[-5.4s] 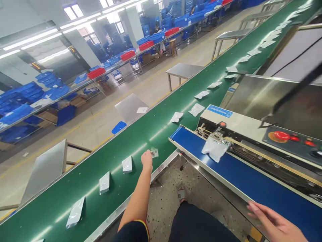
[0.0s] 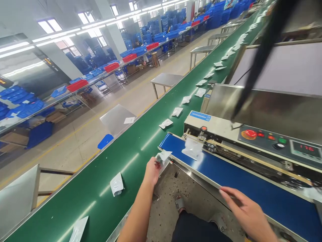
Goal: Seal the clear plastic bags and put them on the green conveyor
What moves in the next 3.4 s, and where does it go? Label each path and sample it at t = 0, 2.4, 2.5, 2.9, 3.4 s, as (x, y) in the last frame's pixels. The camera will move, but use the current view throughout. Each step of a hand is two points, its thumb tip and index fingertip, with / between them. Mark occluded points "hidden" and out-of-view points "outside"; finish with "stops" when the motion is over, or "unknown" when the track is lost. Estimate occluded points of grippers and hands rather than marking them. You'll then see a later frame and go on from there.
clear plastic bag: (163, 157) (196, 152) stops
clear plastic bag: (117, 184) (137, 159) (141, 158) (222, 181) (313, 214)
left hand: (157, 157)/(158, 159) (138, 161)/(138, 164) (140, 158)/(140, 161) (207, 174)/(202, 179) (280, 195)/(269, 200)

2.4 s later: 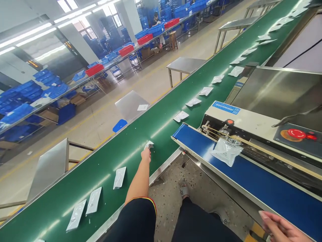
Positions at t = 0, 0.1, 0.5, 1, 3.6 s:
clear plastic bag: (149, 145) (153, 144) (248, 180) outside (178, 117)
clear plastic bag: (120, 177) (120, 177) (120, 177) (120, 177) (154, 151)
left hand: (149, 146)/(149, 149) (151, 144)/(151, 146) (226, 169)/(219, 174) (321, 207)/(302, 208) (154, 153)/(153, 155)

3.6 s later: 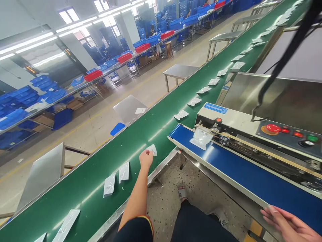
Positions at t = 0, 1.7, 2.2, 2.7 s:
clear plastic bag: (152, 151) (270, 179) (178, 115) (178, 115)
clear plastic bag: (124, 171) (124, 171) (124, 171) (147, 147)
left hand: (151, 153)/(151, 155) (276, 167)/(271, 172) (161, 156)/(162, 159) (148, 149)/(148, 151)

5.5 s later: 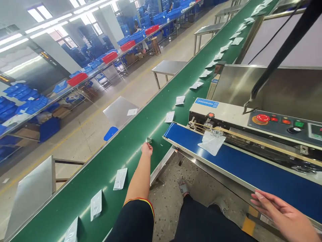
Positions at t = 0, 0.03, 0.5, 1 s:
clear plastic bag: (149, 141) (149, 141) (235, 162) outside
left hand: (149, 139)/(148, 141) (149, 139)/(148, 141) (220, 158)/(215, 161) (301, 184)/(298, 184)
right hand: (256, 193)/(253, 192) (254, 192)/(251, 191) (239, 171)/(232, 163) outside/(316, 196)

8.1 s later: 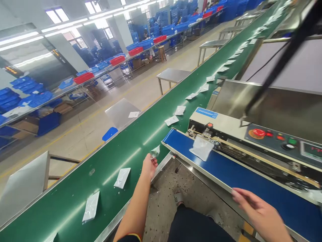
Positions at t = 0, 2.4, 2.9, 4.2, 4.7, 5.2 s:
clear plastic bag: (155, 152) (169, 124) stops
clear plastic bag: (122, 177) (147, 155) (231, 186) (266, 183) (232, 165) (232, 165)
clear plastic bag: (91, 206) (91, 206) (91, 206) (91, 206) (91, 206) (146, 153)
left hand: (151, 152)/(152, 155) (149, 155)/(147, 159) (224, 184)/(220, 184) (257, 177)/(259, 177) (148, 163)/(148, 166) (145, 153)/(145, 153)
right hand: (233, 191)/(231, 191) (252, 205)/(252, 206) (243, 182)/(232, 169) (289, 186)/(284, 187) unknown

